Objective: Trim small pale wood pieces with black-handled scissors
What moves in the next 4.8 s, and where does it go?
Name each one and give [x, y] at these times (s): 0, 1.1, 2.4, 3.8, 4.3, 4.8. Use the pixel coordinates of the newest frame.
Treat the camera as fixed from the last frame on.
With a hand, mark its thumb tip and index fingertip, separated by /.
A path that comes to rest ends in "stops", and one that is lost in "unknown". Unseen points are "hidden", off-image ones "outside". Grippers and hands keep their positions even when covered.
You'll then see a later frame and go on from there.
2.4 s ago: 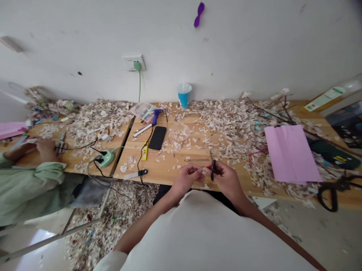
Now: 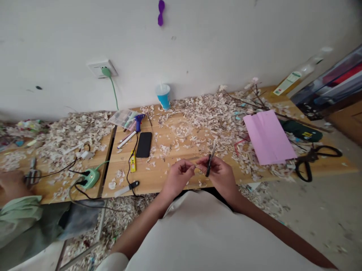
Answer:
small black-handled scissors: [210, 160] [210, 160] [209, 165] [258, 178] [208, 142] [202, 132]
left hand: [196, 165]/[194, 169] [193, 163]/[192, 170] [195, 169]/[199, 176] [165, 135]/[164, 138] unknown
right hand: [198, 167]/[200, 161] [199, 165]/[197, 163] [199, 169]/[199, 166] [255, 184]/[257, 180] [211, 147]/[208, 145] [199, 138]/[199, 137]

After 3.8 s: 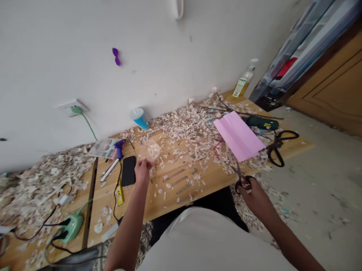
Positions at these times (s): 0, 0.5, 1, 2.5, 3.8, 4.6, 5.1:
small black-handled scissors: [240, 178] [189, 155] [180, 147] [221, 196] [193, 193] stops
small pale wood piece: hidden hidden hidden [169, 187] [177, 187] [176, 183] [175, 184]
right hand: [239, 185]/[241, 181] [191, 159]/[189, 158] [178, 153]/[179, 152] [223, 203]/[225, 204] [196, 201]/[197, 202] [195, 204]/[195, 199] [191, 201]/[193, 200]

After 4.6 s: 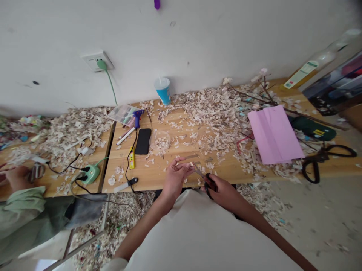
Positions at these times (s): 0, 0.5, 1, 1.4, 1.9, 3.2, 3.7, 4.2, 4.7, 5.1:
small pale wood piece: [192, 165] [191, 166] [190, 165] [190, 165] [190, 165] [188, 165] [187, 165] [188, 165] [187, 168] [186, 170]
left hand: [189, 165]/[185, 159] [190, 166]/[189, 165] [188, 166]/[187, 164] [190, 166]/[188, 166] [190, 165]/[188, 167] [189, 166]/[187, 166] [188, 166]/[187, 165] [191, 167]/[185, 164] [188, 169]/[182, 166] [188, 171]/[183, 167]
right hand: [205, 189]/[205, 185] [202, 185]/[202, 184] [201, 186]/[199, 183] [201, 185]/[201, 184] [201, 184]/[201, 185] [200, 185]/[199, 184] [199, 184]/[199, 183] [201, 183]/[199, 182] [202, 183]/[199, 182] [205, 184]/[202, 183]

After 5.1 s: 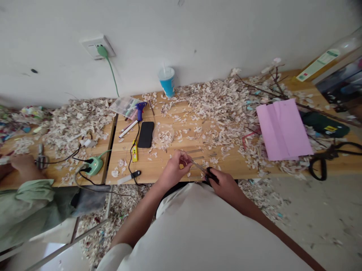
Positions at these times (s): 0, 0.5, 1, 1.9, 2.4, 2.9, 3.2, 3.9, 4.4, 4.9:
left hand: [193, 164]/[187, 160] [195, 164]/[194, 163] [195, 162]/[192, 163] [196, 166]/[192, 165] [196, 167]/[194, 164] [196, 164]/[194, 165] [196, 165]/[194, 166] stops

